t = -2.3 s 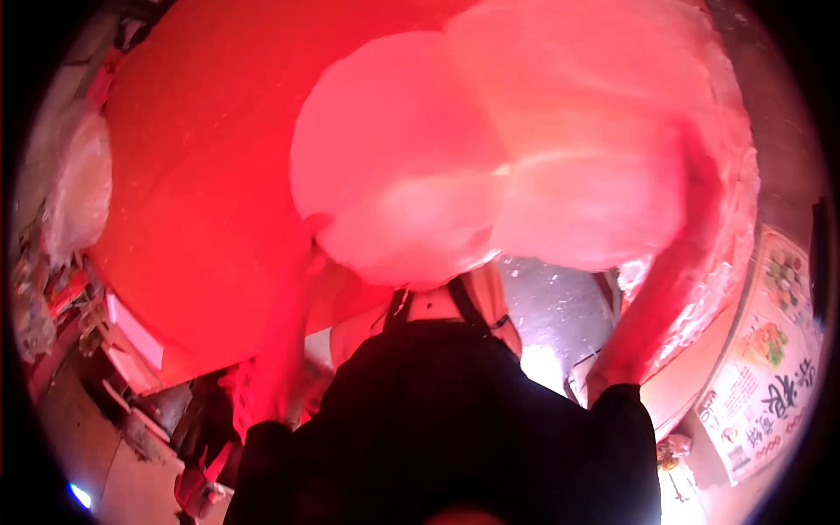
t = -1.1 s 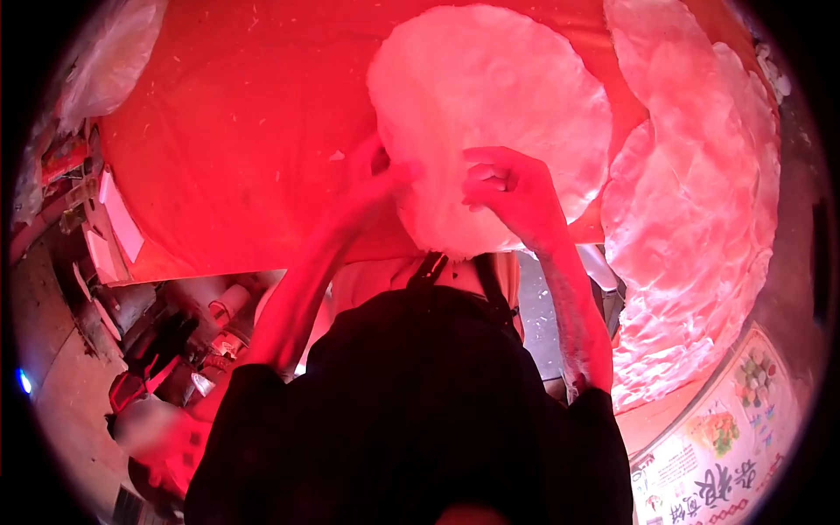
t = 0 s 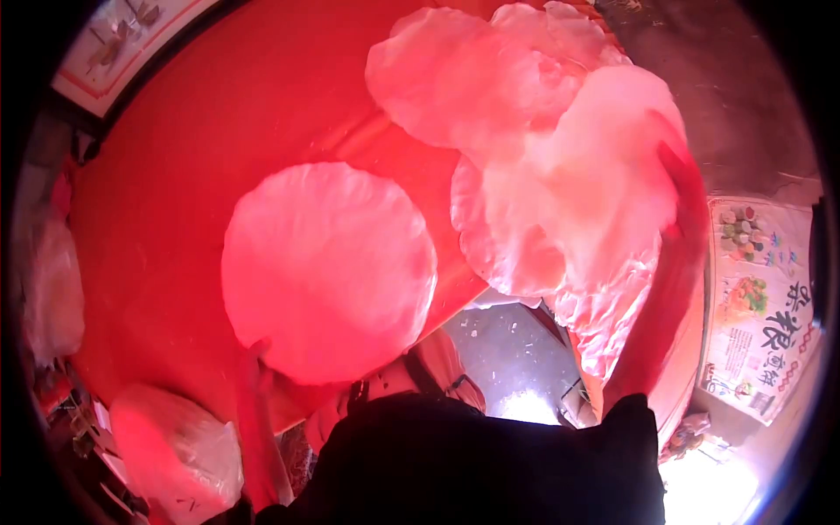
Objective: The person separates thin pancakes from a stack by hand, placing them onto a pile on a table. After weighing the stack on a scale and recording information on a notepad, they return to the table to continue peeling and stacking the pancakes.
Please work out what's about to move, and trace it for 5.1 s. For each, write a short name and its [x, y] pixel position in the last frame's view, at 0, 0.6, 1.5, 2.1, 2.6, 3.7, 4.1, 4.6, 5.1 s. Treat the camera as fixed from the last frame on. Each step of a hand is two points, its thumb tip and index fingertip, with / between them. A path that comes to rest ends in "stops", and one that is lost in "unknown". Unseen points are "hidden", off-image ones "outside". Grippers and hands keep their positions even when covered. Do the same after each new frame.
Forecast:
stack of thin pancakes: [328, 272] [328, 273] [319, 278] [314, 281] [293, 298] [293, 303] [287, 310] [296, 295] [300, 289]
thin round pancake: [604, 164] [512, 4] hidden hidden hidden hidden hidden hidden hidden
thin round pancake: hidden hidden [313, 284] [305, 291] [455, 261] hidden hidden hidden hidden
thin round pancake: hidden hidden hidden hidden hidden [288, 311] [284, 315] [292, 305] [438, 163]
left hand: [288, 394]/[280, 360] [265, 364]/[255, 328] [273, 338]/[266, 317] [276, 344]/[266, 322] [248, 361]/[237, 336] [265, 363]/[256, 347] [264, 363]/[257, 353] [263, 367]/[252, 350] [265, 352]/[254, 330]
right hand: [669, 150]/[654, 129] [537, 71]/[539, 70] [305, 332]/[304, 305] [282, 306]/[286, 297] [399, 96]/[386, 93] [292, 354]/[285, 329] [286, 337]/[285, 324] [283, 331]/[287, 322] [461, 70]/[433, 60]

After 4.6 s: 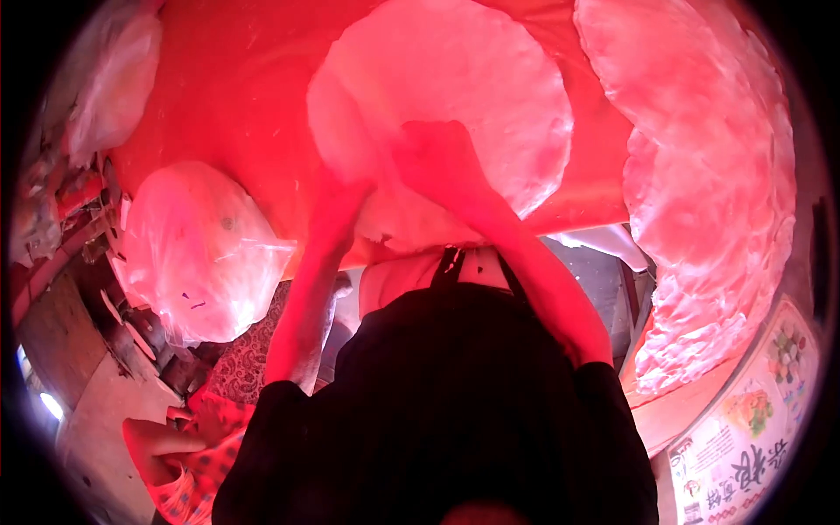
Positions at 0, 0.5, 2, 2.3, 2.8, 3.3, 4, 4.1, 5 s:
thin round pancake: [436, 129] [738, 82] hidden hidden hidden hidden hidden hidden hidden
thin round pancake: hidden hidden [433, 127] [435, 118] [683, 39] outside hidden hidden hidden
thin round pancake: hidden hidden hidden hidden [425, 111] [428, 109] [429, 123] [431, 124] [679, 61]
left hand: [359, 186]/[352, 163] [369, 170]/[364, 142] [385, 171]/[374, 143] [359, 176]/[357, 154] [358, 164]/[363, 139] [341, 168]/[351, 143] [334, 183]/[339, 157] [333, 193]/[336, 166] [325, 261]/[327, 239]

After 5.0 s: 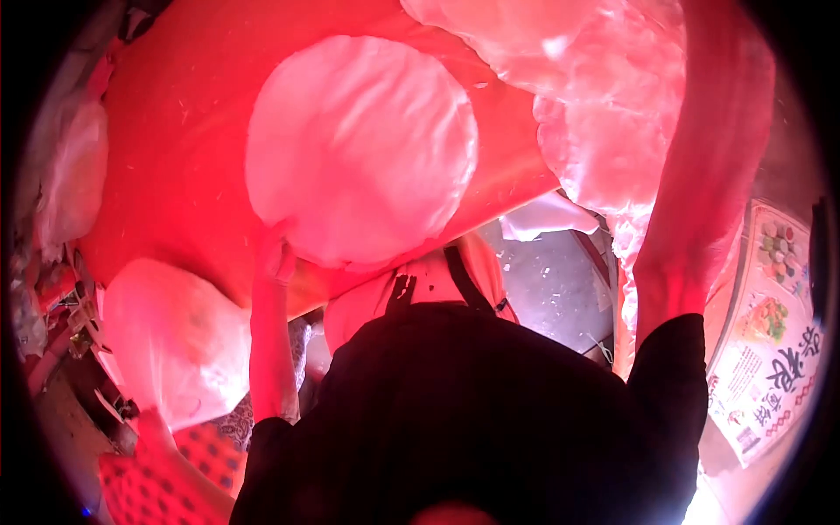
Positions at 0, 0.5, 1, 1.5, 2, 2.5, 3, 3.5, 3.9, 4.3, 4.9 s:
stack of thin pancakes: [361, 151] [359, 152] [357, 153] [367, 150] [362, 149] [350, 166] [338, 173] [346, 162] [364, 157] [296, 158] [536, 251]
thin round pancake: [571, 26] [532, 82] [552, 122] stops
thin round pancake: hidden hidden hidden [349, 160] [348, 151] [559, 88] [681, 44] outside hidden hidden hidden
left hand: [283, 302]/[281, 281] [291, 330]/[288, 313] [270, 385]/[266, 372] [259, 427]/[254, 416] [257, 361]/[253, 352] [256, 286]/[254, 278] [266, 247]/[264, 240] [280, 220]/[278, 212] [292, 225]/[292, 202] [214, 182]/[234, 163] [480, 270]/[502, 256]
right hand: [679, 54]/[675, 53] [607, 136]/[605, 136] [604, 160]/[620, 156] [342, 192]/[346, 187] [326, 172]/[327, 169] [683, 99]/[671, 84] [735, 34]/[730, 27] [654, 33]/[647, 19] [420, 214]/[419, 190] [499, 236]/[457, 226] [627, 318]/[641, 285]

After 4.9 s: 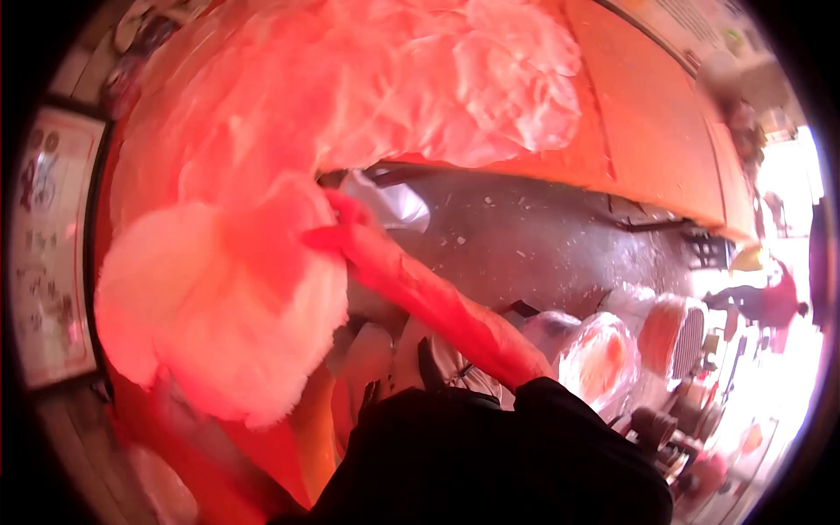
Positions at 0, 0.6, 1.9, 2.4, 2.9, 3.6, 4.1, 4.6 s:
stack of thin pancakes: [220, 308] [225, 363] [243, 360] [241, 400] [236, 402] [229, 404] [228, 408] [203, 427]
thin round pancake: hidden [221, 370] [242, 363] [201, 363] hidden hidden hidden hidden
thin round pancake: hidden hidden hidden hidden hidden [217, 420] [220, 423] [132, 384]
left hand: [164, 371]/[174, 352] [205, 506]/[207, 495] [262, 422]/[272, 414] [222, 464]/[226, 452] unknown
right hand: [305, 235]/[299, 194] [246, 405]/[234, 383] [238, 391]/[240, 388] [142, 312]/[145, 316] unknown

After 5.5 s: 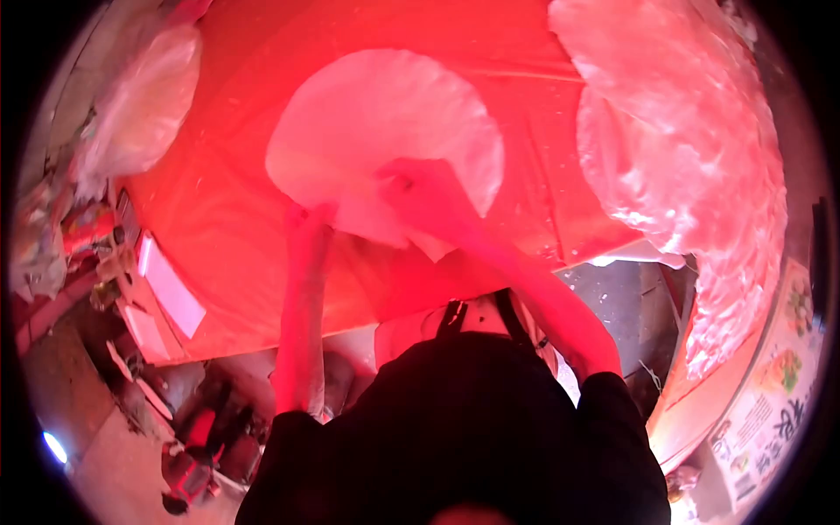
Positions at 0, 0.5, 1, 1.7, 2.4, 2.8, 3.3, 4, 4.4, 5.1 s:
stack of thin pancakes: [387, 147] [365, 185] hidden hidden hidden hidden hidden hidden hidden hidden
thin round pancake: [383, 151] [437, 49] outside hidden hidden hidden hidden hidden hidden hidden
thin round pancake: hidden [365, 185] [368, 146] outside hidden hidden hidden hidden hidden hidden
left hand: [234, 342]/[236, 319] [271, 271]/[274, 250] [295, 206]/[302, 185] [309, 170]/[321, 163] [355, 165]/[360, 161] [459, 169]/[458, 163] [623, 354]/[623, 348] [678, 461]/[679, 458] outside outside
right hand: [379, 200]/[382, 179] [575, 9]/outside [493, 53]/[528, 25] outside [537, 326]/[537, 320] [562, 385]/[566, 378] [545, 431]/[544, 431] [542, 439]/[536, 434] [537, 434]/[533, 430] [551, 463]/[547, 460]

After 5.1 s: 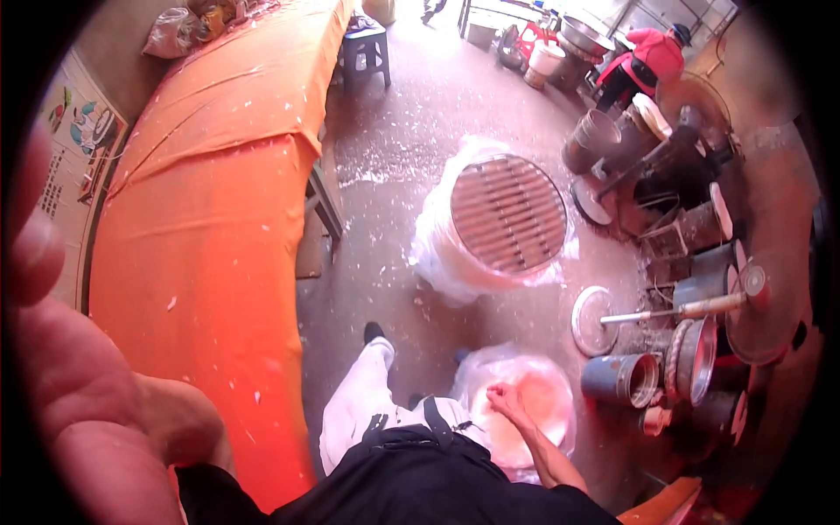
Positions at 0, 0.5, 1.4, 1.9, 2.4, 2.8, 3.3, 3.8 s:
left hand: [130, 257]/[94, 99] outside outside [426, 59]/[428, 59] [457, 50]/[455, 53] [511, 36]/[510, 39] [535, 50]/[533, 52] [571, 58]/[568, 61]
right hand: [487, 392]/[488, 389] [474, 290]/[473, 290] [473, 164]/[474, 167] [475, 140]/[473, 145] [556, 118]/[554, 120] [529, 109]/[527, 111] [569, 112]/[566, 114] [590, 121]/[587, 123]

